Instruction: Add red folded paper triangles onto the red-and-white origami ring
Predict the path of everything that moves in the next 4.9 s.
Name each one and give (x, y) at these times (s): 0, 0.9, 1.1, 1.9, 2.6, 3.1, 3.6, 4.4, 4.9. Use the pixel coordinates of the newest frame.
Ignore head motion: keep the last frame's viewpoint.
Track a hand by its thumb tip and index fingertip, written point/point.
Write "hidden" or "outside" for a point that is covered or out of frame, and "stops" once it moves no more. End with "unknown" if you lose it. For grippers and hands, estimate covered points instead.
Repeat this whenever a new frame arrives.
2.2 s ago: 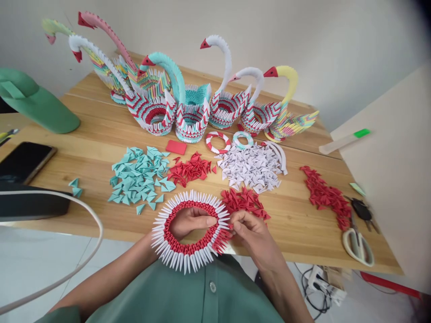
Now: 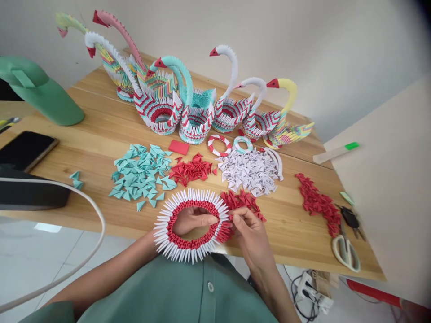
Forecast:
red folded paper triangle: hidden hidden hidden hidden hidden (257, 227) (255, 228) (246, 222) (246, 221)
left hand: (224, 220)/(216, 226) (222, 220)/(218, 224) (222, 220)/(216, 227) (224, 223)/(214, 225) (220, 220)/(213, 226) (221, 223)/(207, 229) (223, 223)/(202, 231) (223, 225)/(213, 230) (226, 223)/(220, 231)
right hand: (234, 215)/(232, 217) (230, 219)/(229, 219) (230, 220)/(230, 220) (229, 221)/(225, 226) (257, 229)/(250, 227) (260, 228)/(260, 229) (258, 228)/(255, 224) (251, 223)/(246, 220) (250, 224)/(245, 219)

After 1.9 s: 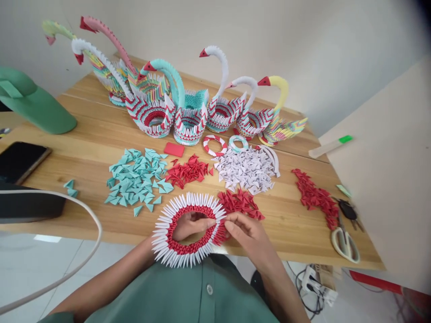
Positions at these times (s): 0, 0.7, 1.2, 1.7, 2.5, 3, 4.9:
red folded paper triangle: hidden hidden (256, 225) (253, 226) (244, 221) (243, 220) (228, 234)
left hand: (221, 224)/(212, 226) (217, 221)/(211, 227) (218, 223)/(206, 230) (221, 223)/(201, 232) (220, 225)/(211, 231) (223, 223)/(218, 232) (219, 233)/(203, 237)
right hand: (227, 221)/(223, 227) (255, 228)/(248, 226) (259, 226)/(259, 227) (256, 226)/(253, 222) (248, 222)/(244, 219) (247, 223)/(242, 218) (230, 236)/(230, 220)

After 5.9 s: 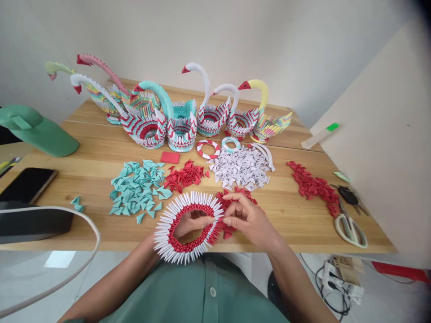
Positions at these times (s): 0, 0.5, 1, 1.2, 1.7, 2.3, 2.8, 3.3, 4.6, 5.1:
red folded paper triangle: hidden hidden hidden hidden (260, 210) (244, 220) (243, 212) (236, 215) (227, 220) (227, 225)
right hand: (223, 219)/(222, 201) (222, 216)/(223, 225) (229, 214)/(222, 216) (270, 208)/(264, 205) (261, 211)/(265, 214) (246, 220)/(246, 221) (243, 213)/(241, 204) (241, 212)/(239, 214) (230, 218)/(232, 218) (228, 221)/(229, 223)

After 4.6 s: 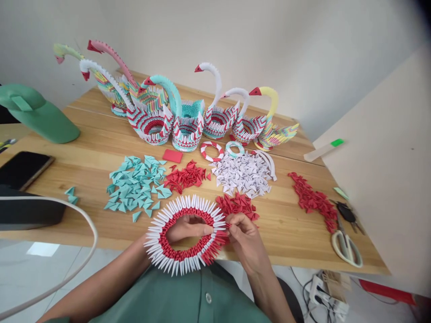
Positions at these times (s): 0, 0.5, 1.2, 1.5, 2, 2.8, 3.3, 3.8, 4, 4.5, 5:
red-and-white origami ring: (186, 235) (186, 236) (188, 230) (189, 232) (191, 234) (186, 222) (185, 222) (188, 221) (188, 221) stops
red folded paper triangle: (227, 227) (227, 232) (221, 221) (226, 224) (223, 228) hidden hidden hidden hidden hidden hidden
red folded paper triangle: hidden hidden hidden hidden hidden hidden (256, 228) (259, 233) (259, 234) (236, 230) (228, 235)
left hand: (216, 230)/(210, 237) (215, 232)/(210, 234) (216, 223)/(214, 225) (222, 228)/(226, 232) (218, 230)/(224, 231) (213, 212)/(206, 220) (213, 219)/(202, 223) (216, 221)/(201, 223) (216, 221)/(203, 224) stops
right hand: (230, 226)/(232, 225) (228, 228)/(229, 230) (226, 219)/(225, 221) (230, 222)/(225, 225) (224, 224)/(227, 234) (217, 221)/(216, 236) (264, 227)/(260, 224) (259, 232)/(260, 236) (256, 234)/(257, 226) (237, 230)/(237, 233) (232, 234)/(229, 234)

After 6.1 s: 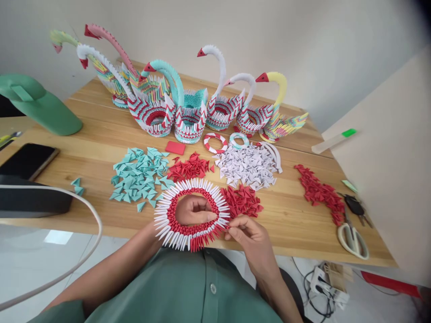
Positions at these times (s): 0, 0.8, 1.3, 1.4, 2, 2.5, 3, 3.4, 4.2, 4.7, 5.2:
red folded paper triangle: (227, 227) (229, 221) (224, 217) (222, 214) hidden hidden hidden hidden hidden hidden hidden
red folded paper triangle: hidden hidden hidden hidden (248, 222) (247, 221) (244, 213) (239, 217) (237, 220) (234, 222) (232, 222)
left hand: (221, 218)/(208, 220) (219, 216)/(205, 218) (219, 212)/(207, 216) (218, 208)/(210, 212) (218, 203)/(207, 208) (217, 206)/(205, 216) (220, 216)/(204, 219) (224, 217)/(206, 219) (222, 216)/(205, 221) stops
right hand: (228, 226)/(230, 229) (234, 219)/(228, 221) (223, 216)/(223, 224) (223, 216)/(221, 224) (278, 211)/(270, 210) (249, 222)/(246, 222) (246, 215)/(241, 209) (240, 217)/(236, 213) (239, 220)/(235, 218) (236, 221)/(233, 219) (234, 221)/(232, 223)

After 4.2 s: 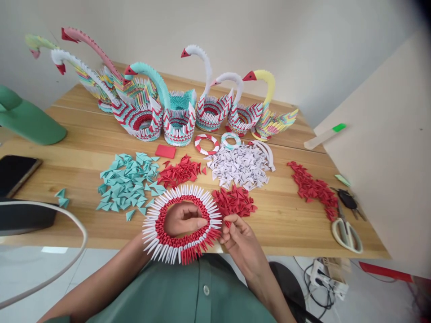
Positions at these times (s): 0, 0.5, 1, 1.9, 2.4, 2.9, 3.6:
red folded paper triangle: (227, 224) (224, 226) (222, 227) (220, 226) (218, 224) (216, 218) (217, 219)
right hand: (229, 224)/(226, 221) (226, 225)/(223, 223) (224, 226)/(222, 227) (220, 225)/(220, 226) (218, 223)/(219, 226) (220, 216)/(221, 214) (217, 219)/(218, 227)

